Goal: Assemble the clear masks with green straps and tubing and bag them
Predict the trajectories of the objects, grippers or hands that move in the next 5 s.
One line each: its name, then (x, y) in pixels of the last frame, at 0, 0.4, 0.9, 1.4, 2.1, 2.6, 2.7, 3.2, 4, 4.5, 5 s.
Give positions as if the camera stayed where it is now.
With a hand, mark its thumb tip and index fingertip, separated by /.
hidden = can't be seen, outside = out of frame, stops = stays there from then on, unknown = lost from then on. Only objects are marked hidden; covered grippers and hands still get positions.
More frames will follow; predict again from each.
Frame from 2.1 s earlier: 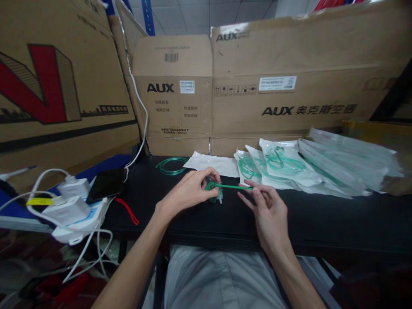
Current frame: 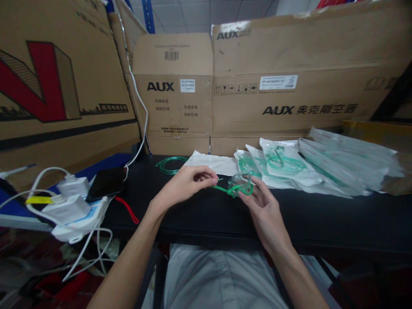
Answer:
clear mask with green strap: (241, 186) (239, 188) (237, 188) (234, 191) (231, 207) (229, 200) (226, 199) (210, 190) (232, 189) (234, 188) (243, 184)
left hand: (218, 181)/(218, 183) (223, 183)/(223, 185) (220, 184)/(221, 186) (224, 186)/(226, 182) (231, 192)/(232, 193) (237, 200)/(238, 194) (234, 198)/(236, 192) (218, 189)/(219, 183) (230, 188)/(232, 181) (226, 188)/(234, 183) (238, 195)/(237, 196)
right hand: (240, 190)/(246, 177) (237, 192)/(245, 180) (233, 196)/(243, 182) (231, 200)/(238, 187) (233, 196)/(232, 198) (238, 192)/(237, 194) (240, 191)/(239, 193) (250, 186)/(249, 188) (230, 197)/(238, 184) (233, 194)/(239, 183) (240, 190)/(248, 179)

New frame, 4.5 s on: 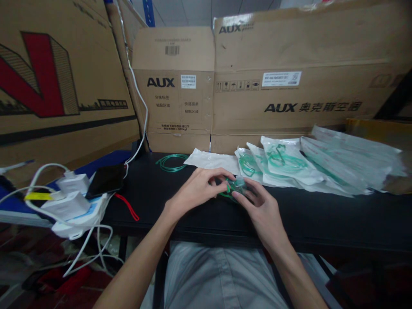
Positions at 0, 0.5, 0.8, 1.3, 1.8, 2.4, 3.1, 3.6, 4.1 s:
clear mask with green strap: (235, 186) (244, 182) (247, 187) (244, 189) (245, 197) (204, 175) (209, 175) (209, 188) (206, 193)
coiled green tubing: (173, 163) (173, 163) (173, 163) (171, 169) (189, 196) (188, 197) (186, 188) (187, 186) (182, 185)
left hand: (227, 186)/(235, 181) (239, 193)/(238, 194) (233, 193)/(233, 192) (179, 184)/(179, 181) (177, 181)/(177, 178) (163, 187)/(165, 186) (167, 209)/(168, 207) (196, 187)/(197, 191) (193, 186)/(194, 189)
right hand: (234, 192)/(240, 181) (241, 188)/(250, 177) (240, 188)/(248, 180) (235, 191)/(238, 184) (230, 197)/(235, 196) (203, 181)/(197, 171) (205, 185)/(207, 181) (202, 199)/(198, 198) (203, 205)/(198, 199)

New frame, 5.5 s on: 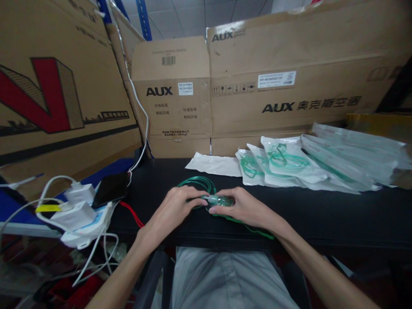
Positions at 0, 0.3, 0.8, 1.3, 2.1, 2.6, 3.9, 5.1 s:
clear mask with green strap: (221, 203) (223, 203) (231, 197) (231, 197) (232, 194) (236, 192) (233, 186) (236, 190)
coiled green tubing: (196, 189) (200, 189) (208, 195) (207, 194) (204, 195) (206, 198) (206, 200) (210, 202)
left hand: (206, 202)/(212, 199) (207, 200)/(216, 197) (217, 191)/(218, 192) (213, 191)/(218, 194) (215, 191)/(219, 193) (218, 182)/(222, 185) (216, 182)/(219, 190) (220, 180)/(223, 183)
right hand: (208, 211)/(211, 208) (215, 206)/(214, 206) (225, 197)/(233, 206) (224, 198)/(233, 207) (221, 196)/(226, 201) (229, 188)/(240, 201) (224, 190)/(222, 187) (229, 184)/(233, 196)

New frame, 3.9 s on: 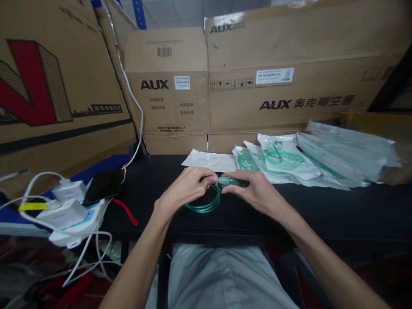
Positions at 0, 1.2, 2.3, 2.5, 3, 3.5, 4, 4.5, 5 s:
clear mask with green strap: (230, 182) (233, 186) (227, 192) (229, 188) (219, 184) (212, 174) (225, 166) (260, 148) (256, 155)
coiled green tubing: (203, 197) (207, 199) (205, 201) (208, 200) (210, 203) (215, 205) (228, 200) (258, 176) (259, 185)
white and clear plastic bag: (209, 160) (209, 160) (209, 160) (209, 160) (209, 160) (209, 160) (209, 160) (207, 166) (202, 175)
left hand: (213, 178)/(216, 186) (217, 177)/(220, 180) (198, 188)/(197, 186) (199, 187)/(196, 180) (205, 186)/(202, 184) (210, 183)/(208, 183) (218, 176)/(219, 171) (208, 175)/(202, 178) (213, 197)/(208, 185)
right hand: (221, 187)/(219, 184) (226, 180)/(230, 193) (231, 200)/(218, 188) (237, 193)/(220, 184) (226, 185)/(216, 175) (213, 187)/(210, 176) (226, 177)/(227, 168) (260, 161)/(261, 158) (260, 167)/(260, 165)

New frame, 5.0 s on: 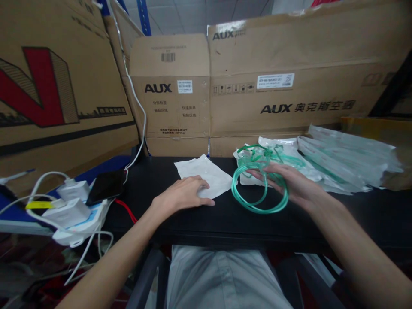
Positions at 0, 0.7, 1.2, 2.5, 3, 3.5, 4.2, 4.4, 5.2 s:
clear mask with green strap: (256, 158) (253, 175) (241, 190) (231, 187) (220, 186) (211, 182) (212, 178) (212, 181) (222, 184)
coiled green tubing: (259, 188) (264, 219) (260, 239) (248, 222) (241, 215) (231, 203) (223, 189) (220, 192) (227, 204)
white and clear plastic bag: (203, 177) (204, 176) (201, 177) (198, 180) (201, 184) (214, 187) (225, 193) (223, 196) (235, 211)
left hand: (214, 199)/(209, 187) (208, 193)/(206, 189) (210, 180)/(207, 185) (228, 190)/(239, 184) (221, 193)/(230, 185) (234, 197)/(243, 192) (249, 202)/(262, 197) (255, 209)/(258, 197) (224, 209)/(230, 201)
right hand: (260, 170)/(260, 169) (258, 191)/(254, 189) (246, 202)/(237, 201) (226, 191)/(224, 189) (254, 200)/(248, 194) (236, 195)/(235, 192) unknown

